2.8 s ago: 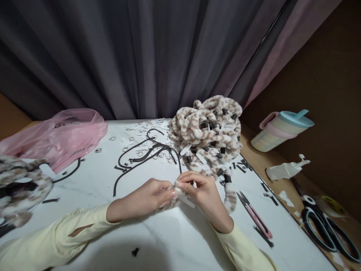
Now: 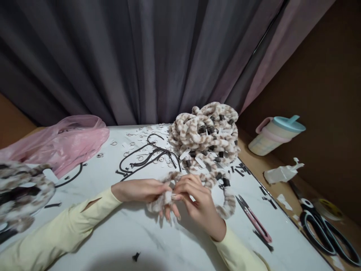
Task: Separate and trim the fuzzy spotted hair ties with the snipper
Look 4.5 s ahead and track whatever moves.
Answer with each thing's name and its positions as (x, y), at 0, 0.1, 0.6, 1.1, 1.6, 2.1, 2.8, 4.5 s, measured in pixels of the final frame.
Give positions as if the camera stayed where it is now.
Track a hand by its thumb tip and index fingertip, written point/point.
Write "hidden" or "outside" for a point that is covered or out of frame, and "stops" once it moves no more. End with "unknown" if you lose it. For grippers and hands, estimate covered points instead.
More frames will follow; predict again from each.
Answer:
fuzzy spotted hair tie: (165, 194) (165, 197) (163, 196) (170, 189) (174, 201) (171, 206) (177, 203) (181, 214)
left hand: (172, 188)/(176, 207) (170, 184)/(172, 201) (170, 199)/(170, 203) (186, 189)/(176, 194) (190, 202)/(185, 211) (190, 210)/(177, 217) (193, 212)/(186, 224) (187, 227)/(182, 238)
right hand: (177, 192)/(175, 199) (177, 194)/(172, 199) (170, 192)/(176, 184) (230, 199)/(234, 201) (208, 214)/(192, 196) (189, 210)/(182, 207) (190, 209)/(190, 214) (214, 235)/(204, 212)

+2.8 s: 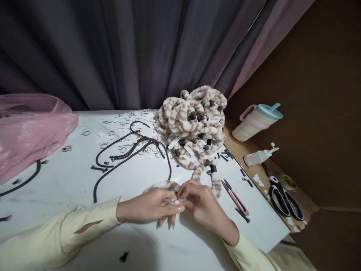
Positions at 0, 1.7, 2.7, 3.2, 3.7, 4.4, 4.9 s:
fuzzy spotted hair tie: (168, 196) (173, 208) (170, 210) (169, 192) (167, 190) (177, 214) (171, 208)
left hand: (185, 205)/(177, 215) (179, 221)/(174, 231) (174, 183)/(172, 187) unknown
right hand: (180, 199)/(181, 205) (208, 227)/(198, 206) (182, 191)/(178, 187) stops

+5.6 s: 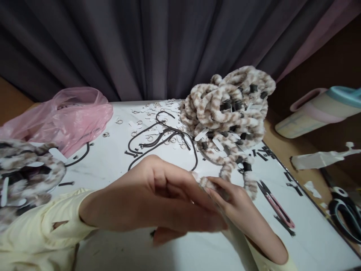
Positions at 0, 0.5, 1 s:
fuzzy spotted hair tie: (206, 188) (205, 210) (200, 205)
left hand: (216, 224)/(228, 231) (204, 182)/(199, 175) (204, 176)/(199, 188)
right hand: (209, 186)/(204, 180) (212, 187)/(209, 197) (214, 183)/(216, 198)

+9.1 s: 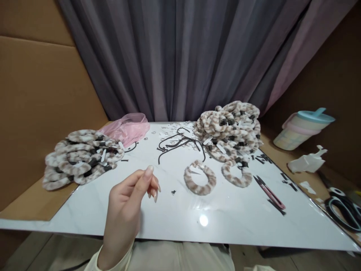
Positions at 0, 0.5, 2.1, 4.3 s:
fuzzy spotted hair tie: (200, 178) (200, 178) (200, 178) (196, 149)
left hand: (151, 169)/(155, 192) (160, 177)/(182, 197) unknown

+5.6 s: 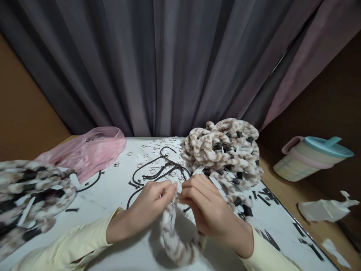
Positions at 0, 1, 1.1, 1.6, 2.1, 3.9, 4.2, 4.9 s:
fuzzy spotted hair tie: (179, 232) (181, 214) (182, 214) (180, 215) (183, 230) (174, 215) (172, 217) (163, 223)
left hand: (176, 184)/(164, 197) (178, 181)/(173, 194) (178, 181)/(173, 195) (178, 183)/(170, 195) (182, 190)/(168, 203) unknown
right hand: (188, 196)/(181, 206) (190, 212)/(179, 212) (195, 216)/(179, 212) (189, 189)/(184, 197) (178, 194)/(187, 195) (179, 206)/(185, 205) (179, 199)/(184, 203) (172, 196)/(163, 192)

